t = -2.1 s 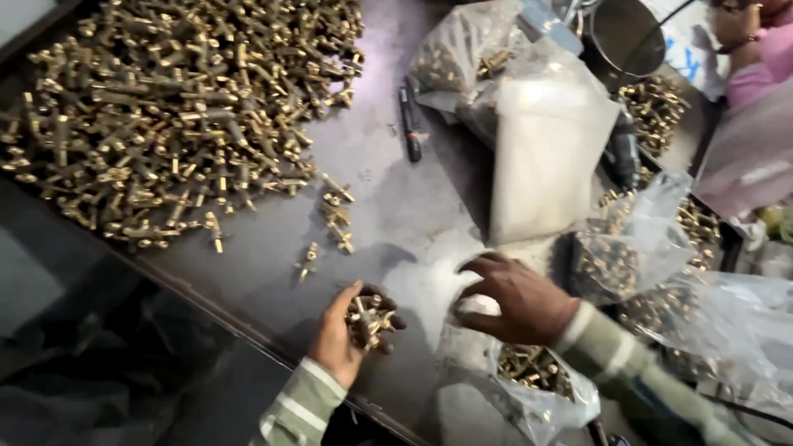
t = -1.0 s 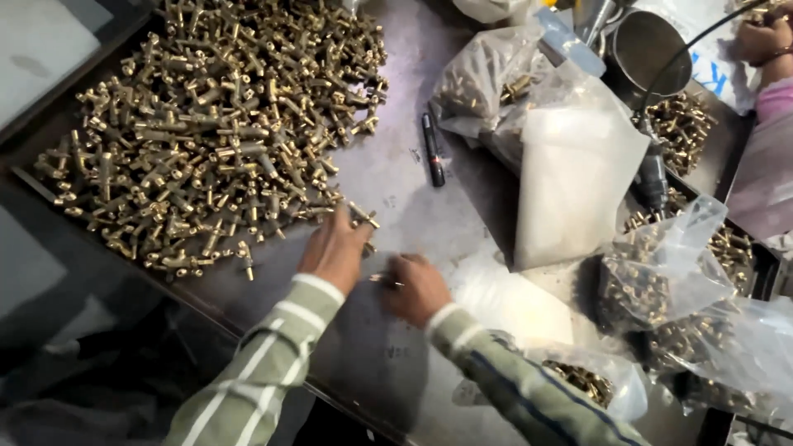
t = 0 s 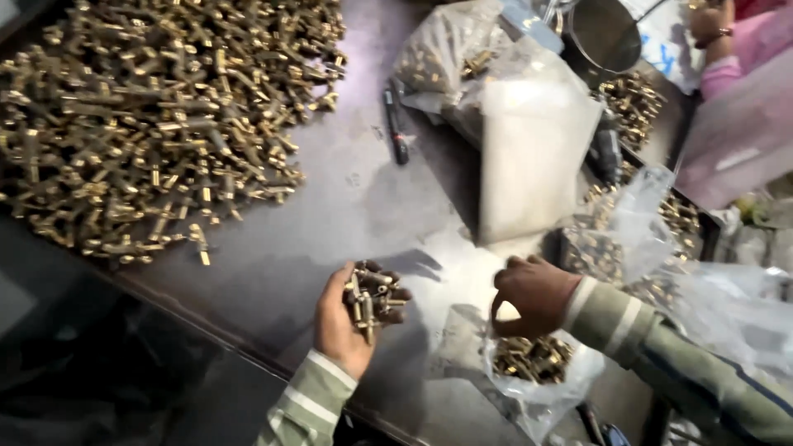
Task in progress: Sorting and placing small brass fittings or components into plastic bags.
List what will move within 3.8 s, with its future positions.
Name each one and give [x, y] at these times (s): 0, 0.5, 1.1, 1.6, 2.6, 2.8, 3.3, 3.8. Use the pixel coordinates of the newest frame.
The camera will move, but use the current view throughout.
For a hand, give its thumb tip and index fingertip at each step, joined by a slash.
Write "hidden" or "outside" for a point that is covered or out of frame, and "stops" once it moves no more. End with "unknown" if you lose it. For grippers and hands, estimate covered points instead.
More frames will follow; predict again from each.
handful of brass fittings: hidden hidden [192, 229] [202, 237] [354, 336] [442, 336] hidden hidden
left hand: [348, 264]/[378, 265] [410, 310]/[408, 309] [218, 252]/[200, 228] [182, 226]/[194, 215] [338, 302]/[361, 312] [405, 306]/[423, 308] [240, 242]/[231, 239] [198, 244]/[174, 236]
right hand: [487, 326]/[484, 312] [492, 287]/[471, 273] [275, 197]/[267, 168] [340, 236]/[363, 215] [456, 326]/[445, 308] [519, 318]/[492, 307] [363, 240]/[365, 222] [289, 232]/[289, 215]

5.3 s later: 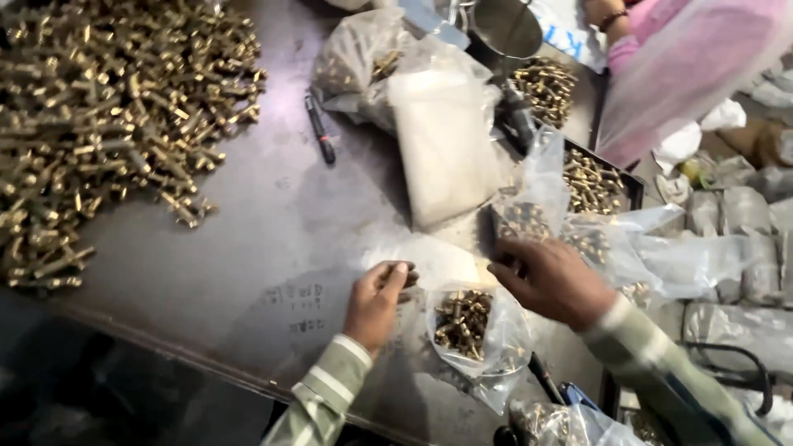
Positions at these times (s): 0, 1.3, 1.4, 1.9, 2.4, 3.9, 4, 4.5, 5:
clear plastic bag of brass fittings: [477, 337] [494, 337] [504, 307] [546, 187] [513, 174] [538, 218] [541, 220] [564, 212] [562, 204]
filled bag of brass fittings: [530, 204] [530, 204] [530, 204] [530, 204] [530, 204] [530, 204] [530, 204] [588, 252] [577, 254]
filled bag of brass fittings: [595, 242] [595, 242] [595, 242] [595, 242] [595, 242] [595, 242] [595, 242] [625, 267] [607, 280]
filled bag of brass fittings: [650, 273] [650, 273] [650, 273] [650, 273] [650, 273] [650, 273] [650, 273] [666, 287] [652, 301]
left hand: [401, 266]/[416, 266] [502, 254]/[500, 246] [538, 232]/[539, 223] [500, 139]/[504, 116] [478, 157]/[480, 152] [504, 233]/[516, 187] [513, 253]/[519, 190] [523, 230]/[533, 181] [463, 83]/[458, 76]
right hand: [494, 279]/[498, 276] [513, 363]/[502, 383] [531, 336]/[520, 357] [548, 223]/[542, 241] [557, 206]/[560, 202] [576, 300]/[601, 288] [595, 295]/[631, 294] [643, 272]/[652, 275] [575, 337]/[567, 339]

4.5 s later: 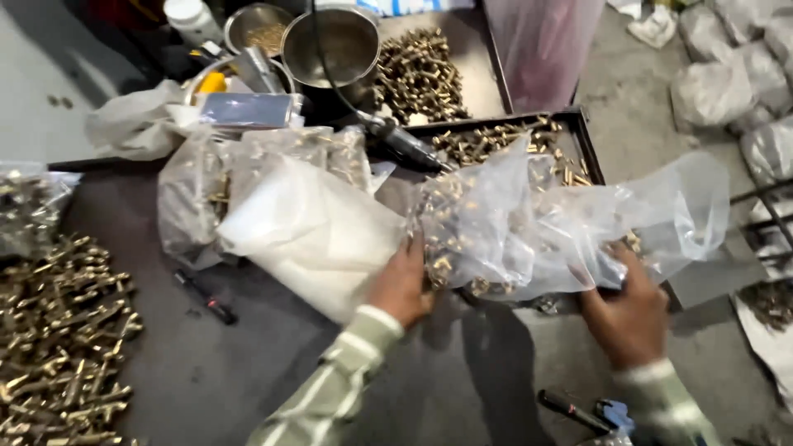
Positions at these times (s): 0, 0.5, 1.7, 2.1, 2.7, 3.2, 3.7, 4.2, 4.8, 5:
new clear plastic bag: hidden hidden outside [419, 444] [396, 388] [343, 408] [346, 394] [384, 402] [381, 428] [403, 417]
filled bag of brass fittings: [564, 258] [557, 274] stops
filled bag of brass fittings: [632, 242] [624, 261] stops
left hand: [428, 285]/[404, 227] [244, 200]/[237, 194] outside outside outside outside/[321, 396] outside outside outside outside
right hand: [575, 270]/[595, 259] [544, 394]/[541, 392] outside outside outside outside outside outside outside outside

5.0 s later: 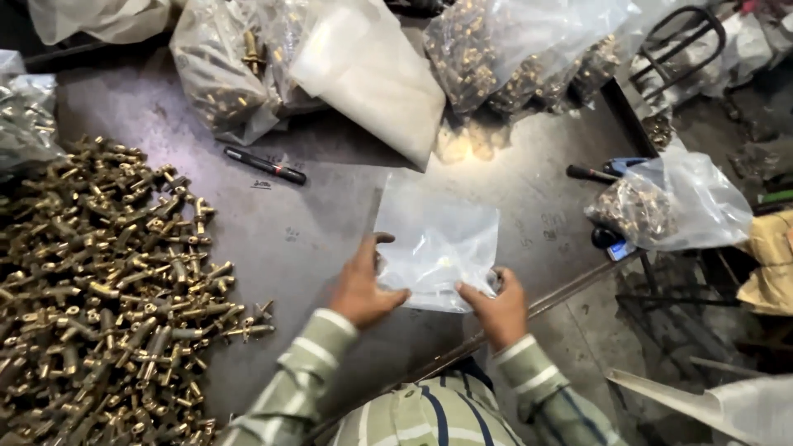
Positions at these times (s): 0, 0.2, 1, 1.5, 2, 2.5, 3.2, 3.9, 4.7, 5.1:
new clear plastic bag: [436, 245] [423, 230] [471, 219] [484, 215] [466, 232] [446, 194] [453, 186] [453, 186] [443, 196] [446, 189]
handful of brass fittings: hidden hidden [273, 311] [320, 310] [336, 295] [449, 204] hidden hidden hidden hidden
handful of brass fittings: hidden hidden hidden hidden hidden hidden [298, 278] [259, 320] [345, 304] hidden
left hand: [402, 283]/[385, 242] [364, 269]/[348, 237] [303, 325]/[271, 295] [342, 308]/[308, 276] [322, 264]/[343, 264] [430, 202]/[430, 201] [297, 290]/[284, 263] [236, 292]/[258, 293] [308, 282]/[346, 270] [419, 233]/[412, 221]
right hand: [461, 288]/[476, 275] [472, 280]/[483, 245] [433, 243]/[420, 215] [432, 252]/[432, 226] [417, 245]/[412, 226] [461, 201]/[452, 177] [368, 326]/[344, 310] [350, 316]/[365, 299] [474, 207]/[440, 187] [463, 204]/[437, 170]

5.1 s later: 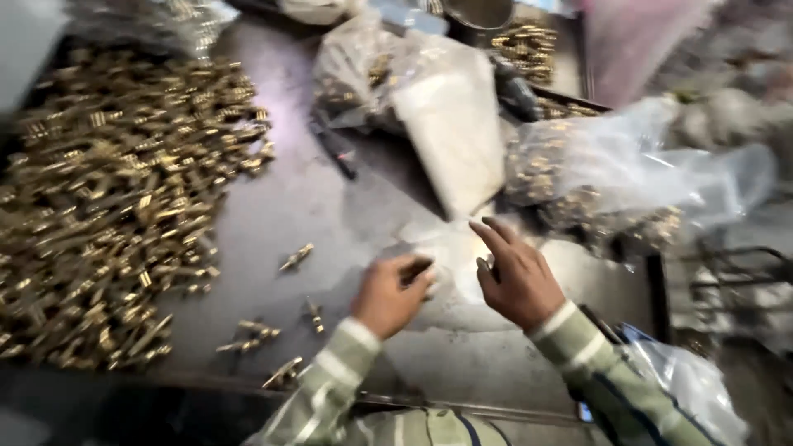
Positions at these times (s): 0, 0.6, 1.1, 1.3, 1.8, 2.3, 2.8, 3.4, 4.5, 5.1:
new clear plastic bag: [468, 258] [459, 255] [459, 255] [459, 255] [475, 274] [492, 264] [483, 265] [472, 248] stops
handful of brass fittings: [263, 341] [251, 341] [274, 337] [286, 313] [405, 284] [437, 287] [434, 265] hidden hidden hidden
handful of brass fittings: hidden hidden hidden hidden hidden hidden hidden hidden [298, 241] [300, 288]
left hand: [422, 272]/[423, 261] [257, 332]/[245, 322] [284, 339]/[282, 324] [268, 296]/[297, 294] [376, 266]/[407, 255] [407, 269]/[443, 247] [408, 256]/[431, 244] [327, 187]/[313, 176] [305, 229]/[290, 216] [310, 281]/[304, 280]
right hand: [472, 271]/[467, 230] [321, 292]/[319, 278] [326, 260]/[326, 249] [320, 286]/[326, 273] [488, 253]/[456, 223] [496, 268]/[470, 223] [487, 271]/[458, 219] [429, 310]/[417, 289] [402, 316]/[403, 306] [380, 341]/[405, 318]

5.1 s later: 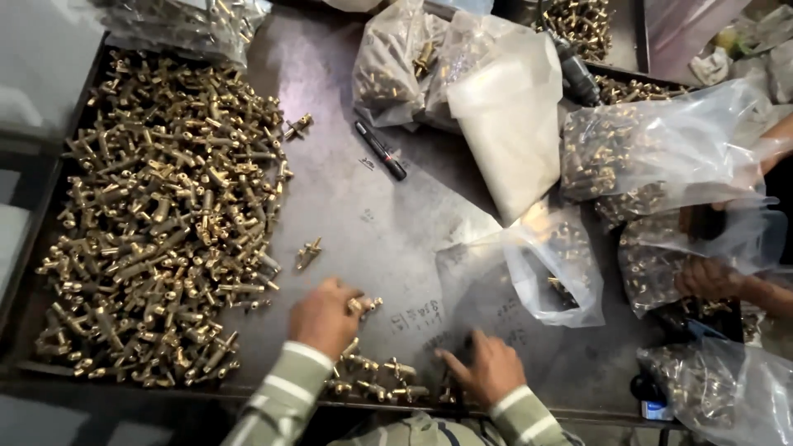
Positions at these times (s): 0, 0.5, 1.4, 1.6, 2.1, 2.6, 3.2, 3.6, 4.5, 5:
new clear plastic bag: [545, 270] [545, 270] [532, 279] [533, 265] [534, 272] [539, 268] stops
handful of brass fittings: [357, 307] [349, 310] [362, 330] [404, 320] hidden hidden hidden hidden hidden hidden
handful of brass fittings: hidden hidden hidden hidden hidden [341, 337] [303, 254] [381, 327] hidden hidden
handful of brass fittings: hidden hidden hidden hidden hidden hidden [396, 405] [396, 405] [419, 397] [426, 309]
left hand: [367, 300]/[360, 299] [351, 300]/[362, 301] [343, 301]/[371, 305] [387, 292]/[410, 293] [480, 299]/[481, 288] [338, 343]/[332, 315] [319, 260]/[302, 257] [364, 299]/[380, 306] [389, 379]/[374, 346] [393, 378]/[379, 333]
right hand: [439, 358]/[463, 331] [475, 344]/[471, 342] [449, 323]/[454, 305] [537, 316]/[542, 298] [548, 329]/[549, 285] [395, 357]/[387, 338] [380, 335]/[397, 312] [436, 333]/[438, 301] [451, 400]/[441, 368] [415, 308]/[415, 304]

